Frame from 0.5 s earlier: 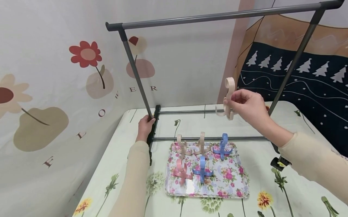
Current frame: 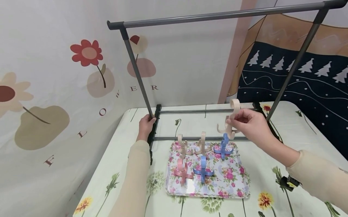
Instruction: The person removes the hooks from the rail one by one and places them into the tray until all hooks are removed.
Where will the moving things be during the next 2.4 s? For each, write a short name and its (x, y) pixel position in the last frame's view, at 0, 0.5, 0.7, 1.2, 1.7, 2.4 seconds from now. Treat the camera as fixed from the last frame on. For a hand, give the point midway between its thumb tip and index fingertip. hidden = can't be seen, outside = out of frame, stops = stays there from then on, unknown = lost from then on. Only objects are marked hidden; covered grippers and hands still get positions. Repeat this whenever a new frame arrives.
beige plastic rotating hook: (231, 119) (232, 138) (232, 144) (230, 156) (228, 165) hidden
right hand: (225, 120) (226, 138) (226, 144) (225, 156) (223, 164) unknown

